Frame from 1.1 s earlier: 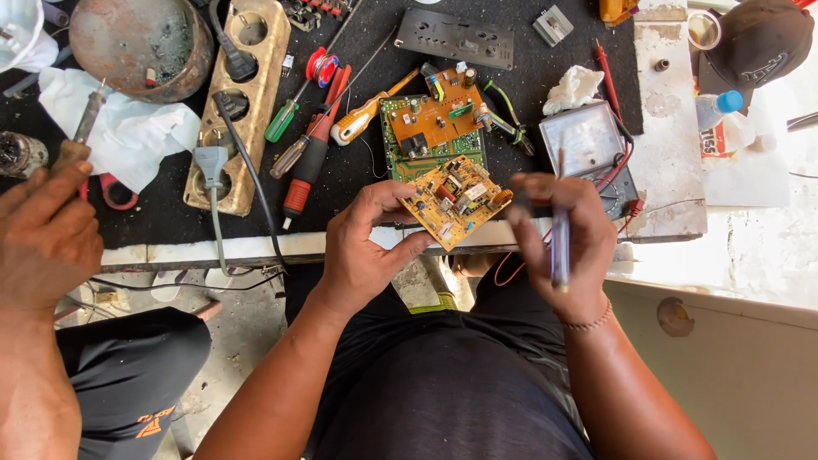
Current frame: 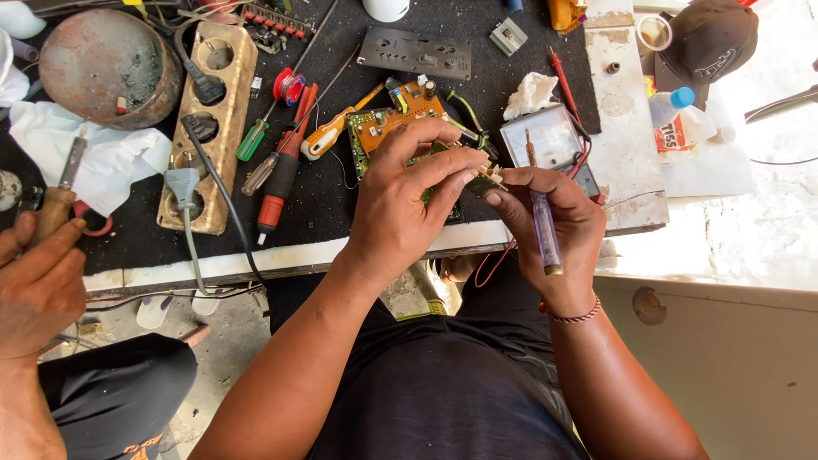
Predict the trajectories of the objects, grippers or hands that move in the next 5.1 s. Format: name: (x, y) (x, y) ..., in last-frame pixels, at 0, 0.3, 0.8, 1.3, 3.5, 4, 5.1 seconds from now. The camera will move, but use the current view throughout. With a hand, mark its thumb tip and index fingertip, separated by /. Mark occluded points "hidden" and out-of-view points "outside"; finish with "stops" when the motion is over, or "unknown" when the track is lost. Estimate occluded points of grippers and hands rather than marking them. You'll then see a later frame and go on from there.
yellow circuit board with green underside: (476, 174) (486, 172) (497, 165) (487, 175) (413, 209) stops
screwdriver with translucent purple handle: (543, 220) (557, 210) (565, 201) (553, 218) hidden (490, 279) (471, 284)
left hand: (471, 169)/(483, 156) (486, 157)/(498, 146) (495, 148)/(506, 138) (484, 163)/(496, 145) (401, 264)/(392, 232) (385, 253)/(399, 236) (381, 250)/(390, 223)
right hand: (491, 194)/(509, 177) (501, 185)/(520, 170) (510, 177)/(526, 165) (498, 191)/(515, 177) (683, 378)/(661, 363) (439, 281)/(439, 268) (413, 267)/(410, 255)

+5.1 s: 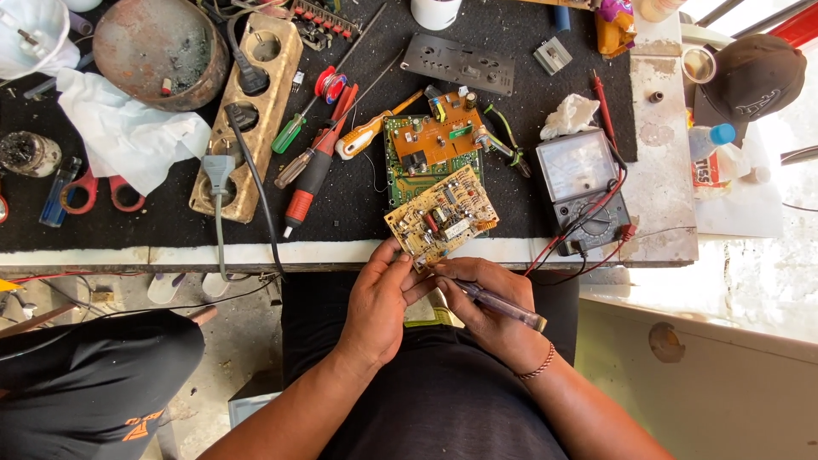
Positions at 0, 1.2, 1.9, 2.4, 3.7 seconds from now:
yellow circuit board with green underside: (441, 217) (442, 215) (442, 215) (442, 214) (415, 205)
screwdriver with translucent purple handle: (497, 303) (485, 296) (475, 303) (496, 298) (570, 338)
left hand: (406, 257)/(416, 231) (409, 265)/(411, 228) (412, 265)/(416, 224) (415, 250)/(420, 235) (430, 271)/(442, 258)
right hand: (439, 278)/(438, 266) (434, 272)/(429, 268) (430, 280)/(423, 271) (440, 278)/(437, 265) (518, 302)/(504, 265)

